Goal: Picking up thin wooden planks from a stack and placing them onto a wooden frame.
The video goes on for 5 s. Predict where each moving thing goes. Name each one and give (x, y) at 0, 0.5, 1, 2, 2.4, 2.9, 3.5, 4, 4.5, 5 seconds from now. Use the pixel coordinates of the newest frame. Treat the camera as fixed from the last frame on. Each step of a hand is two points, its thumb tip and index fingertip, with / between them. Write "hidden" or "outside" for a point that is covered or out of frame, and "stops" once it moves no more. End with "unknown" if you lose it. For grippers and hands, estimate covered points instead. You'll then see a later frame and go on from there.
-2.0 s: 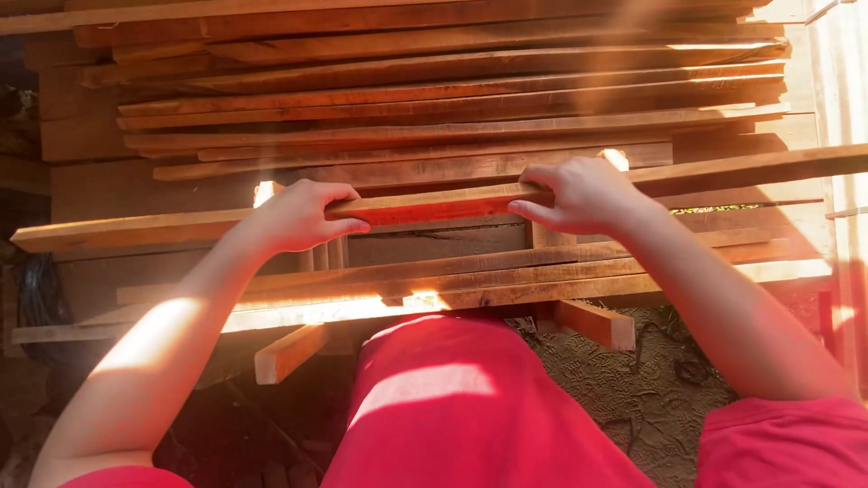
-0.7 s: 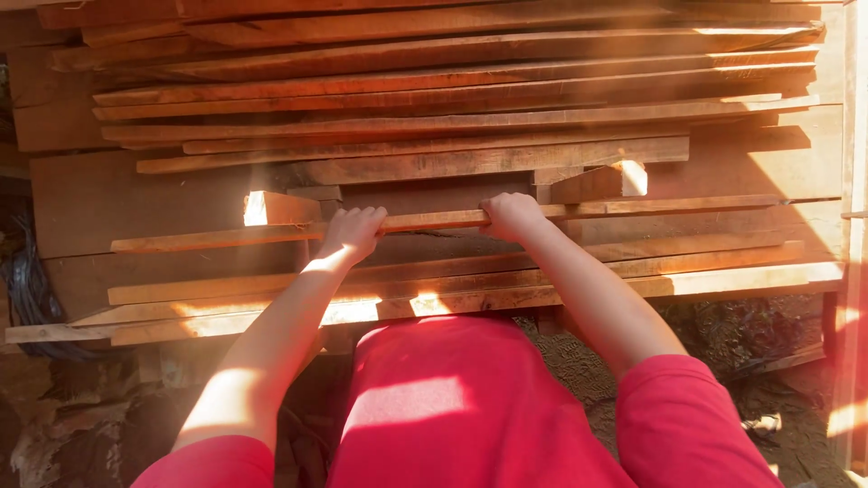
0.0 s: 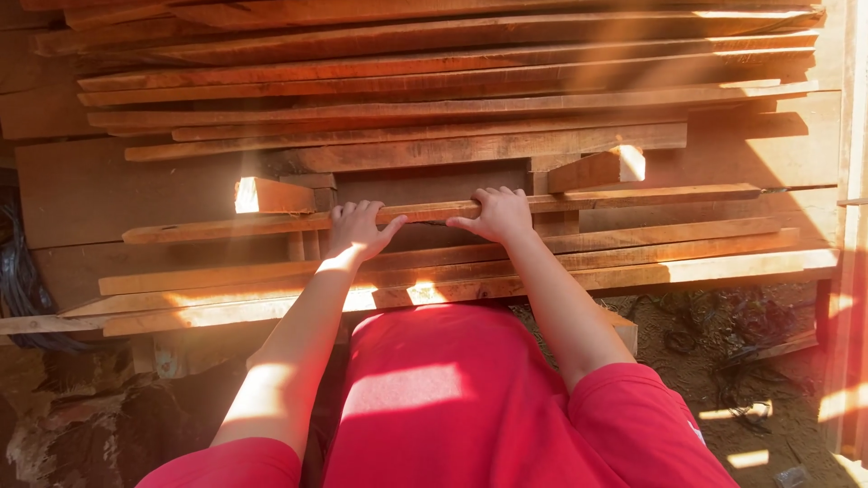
thin wooden plank: (434, 211) (433, 226) (428, 249) (431, 268) (435, 271) stops
left hand: (403, 218)/(380, 209) (399, 235)/(382, 222) (397, 258)/(380, 244) (394, 280)/(392, 264) (401, 286)/(397, 264) (402, 288)/(397, 267) (404, 282)/(400, 265) (410, 283)/(405, 263) (417, 296)/(406, 263) (414, 306)/(410, 264)
right hand: (454, 221)/(476, 203) (455, 231)/(473, 213) (458, 258)/(473, 236) (463, 277)/(466, 259) (464, 282)/(469, 263) (460, 283)/(461, 259) (455, 278)/(455, 259) (454, 278)/(454, 257) (448, 299)/(453, 258) (457, 304)/(457, 258)

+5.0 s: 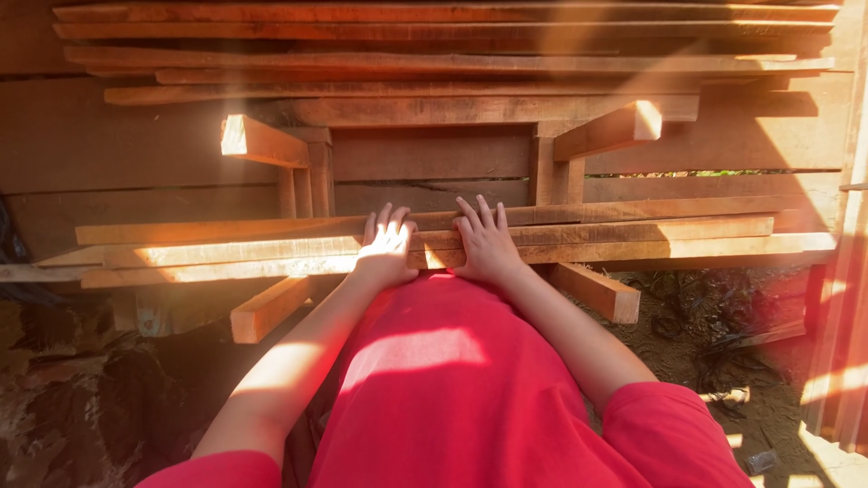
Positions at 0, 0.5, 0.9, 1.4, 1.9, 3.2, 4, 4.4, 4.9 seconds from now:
reddish plank with pointed end: (441, 12) (441, 12) (441, 12) (441, 12) (437, 27) (442, 157) (433, 164) (432, 172) (432, 196)
left hand: (413, 273)/(411, 230) (414, 271)/(412, 227) (425, 205)/(412, 199) (379, 68)/(362, 31) (361, 72)/(354, 36) (382, 183)/(379, 139) (389, 186)/(388, 162) (398, 182)/(387, 169) (397, 202)/(386, 191)
right hand: (458, 272)/(460, 225) (458, 272)/(459, 222) (443, 174)/(460, 175) (471, 67)/(488, 29) (479, 69)/(488, 26) (470, 172)/(476, 142) (442, 183)/(445, 157) (450, 182)/(464, 168) (449, 200)/(463, 188)

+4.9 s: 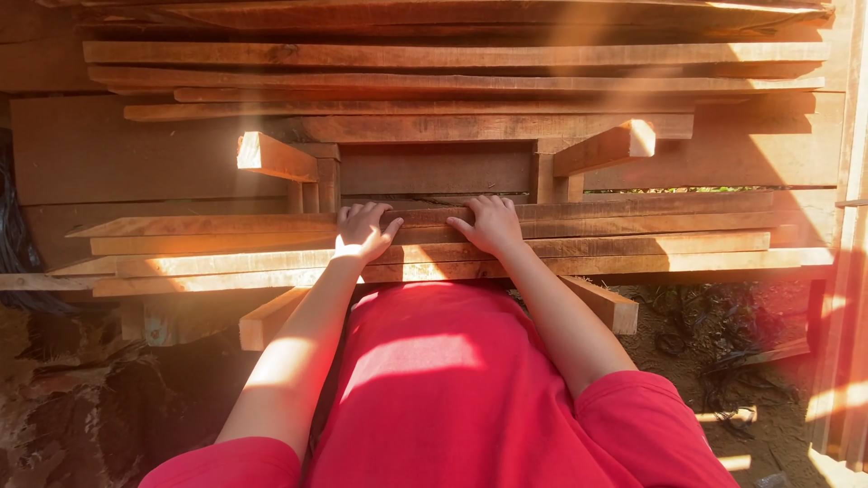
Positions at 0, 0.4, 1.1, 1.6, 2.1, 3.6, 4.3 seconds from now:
reddish plank with pointed end: (434, 217) (433, 223) (432, 231) stops
left hand: (400, 221)/(388, 210) (399, 227)/(387, 218) (403, 244)/(392, 221) (409, 242)/(395, 220) (403, 244)/(396, 227) (422, 248)/(403, 223) (400, 287)/(402, 222)
right hand: (451, 220)/(465, 208) (448, 224)/(469, 211) (452, 243)/(460, 218) (454, 238)/(463, 216) (457, 244)/(466, 223) (446, 244)/(460, 221) (445, 250)/(459, 220)

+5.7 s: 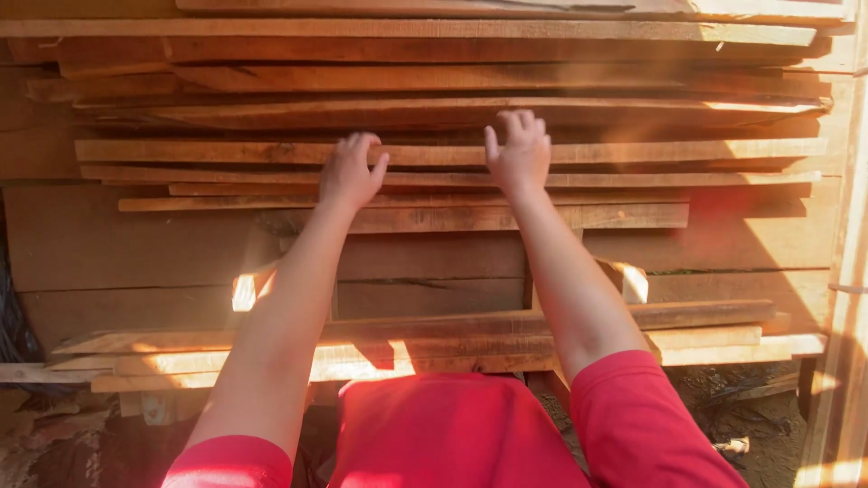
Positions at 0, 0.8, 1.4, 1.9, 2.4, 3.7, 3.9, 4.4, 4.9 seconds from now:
long pale wooden plank: (407, 28) (407, 28) (407, 28) (407, 28) (415, 33) (418, 395) (417, 414) (410, 328) (406, 287)
curved tapered wooden plank: (448, 108) (445, 127) (454, 140) (458, 126) stops
left hand: (384, 158)/(377, 147) (354, 153)/(344, 137) (360, 154)/(357, 139) (356, 95)/(324, 41) (335, 69)/(313, 37) (330, 328)/(333, 296) (344, 346)/(339, 326) (372, 305)/(363, 275) (380, 282)/(376, 260)
right hand: (488, 131)/(499, 117) (506, 150)/(513, 123) (506, 151)/(513, 138) (498, 95)/(536, 37) (500, 77)/(526, 42) (510, 315)/(548, 295) (515, 345)/(535, 313) (499, 302)/(514, 270) (483, 289)/(492, 264)

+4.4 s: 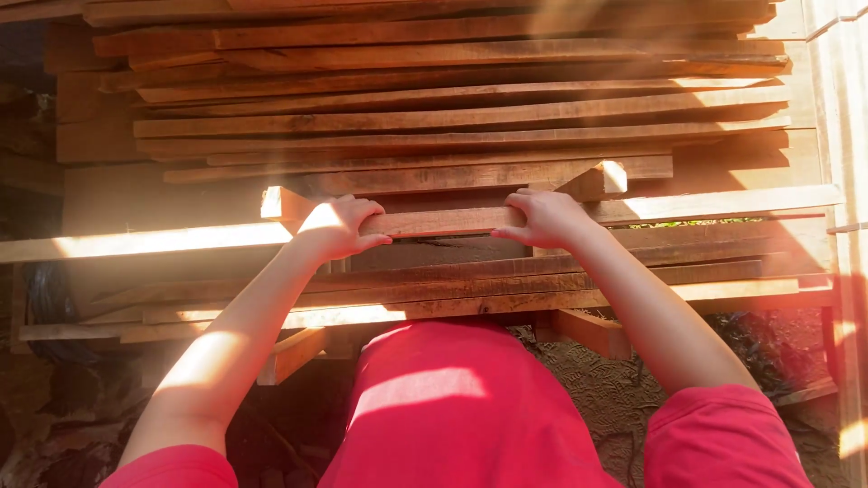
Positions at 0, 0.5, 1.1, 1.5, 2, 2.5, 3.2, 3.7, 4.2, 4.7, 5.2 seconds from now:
long pale wooden plank: (418, 224) (415, 229) (408, 236) (406, 256) (403, 263) (404, 295) (417, 313) stops
left hand: (386, 241)/(377, 218) (393, 246)/(389, 229) (395, 251)/(383, 236) (401, 255)/(385, 259) (398, 268)/(384, 250) (407, 312)/(398, 290) (411, 328)/(402, 306) stops
right hand: (498, 232)/(510, 210) (487, 244)/(494, 227) (484, 247)/(487, 227) (468, 245)/(488, 245) (466, 260)/(482, 246) (482, 303)/(497, 277) (493, 321)/(500, 295) (502, 323)/(502, 299) (497, 322)/(498, 298) (488, 321)/(495, 296) (493, 321)/(503, 300)

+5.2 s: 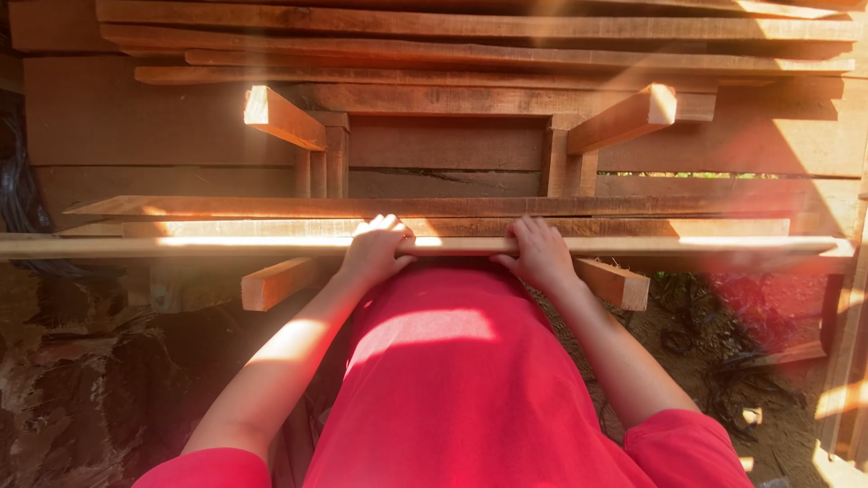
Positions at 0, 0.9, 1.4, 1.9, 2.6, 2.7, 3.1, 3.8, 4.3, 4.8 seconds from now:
thin warped wooden plank: (468, 53) (468, 53) (468, 53) (468, 53) (468, 53) (468, 53) (468, 53) (457, 85) (456, 51) (457, 99)
left hand: (413, 255)/(410, 238) (410, 258)/(413, 232) (410, 261)/(407, 239) (399, 209)/(385, 200) (395, 202)/(387, 201) (395, 197)/(385, 201) (403, 180)/(395, 190) (371, 99)/(367, 85) (373, 68)/(357, 38) (407, 123)/(393, 72)
right hand: (499, 260)/(511, 238) (498, 263)/(495, 230) (500, 262)/(499, 236) (484, 205)/(500, 196) (486, 198)/(501, 197) (486, 195)/(502, 199) (477, 157)/(492, 149) (498, 109)/(504, 87) (514, 81)/(523, 50) (516, 125)/(530, 93)

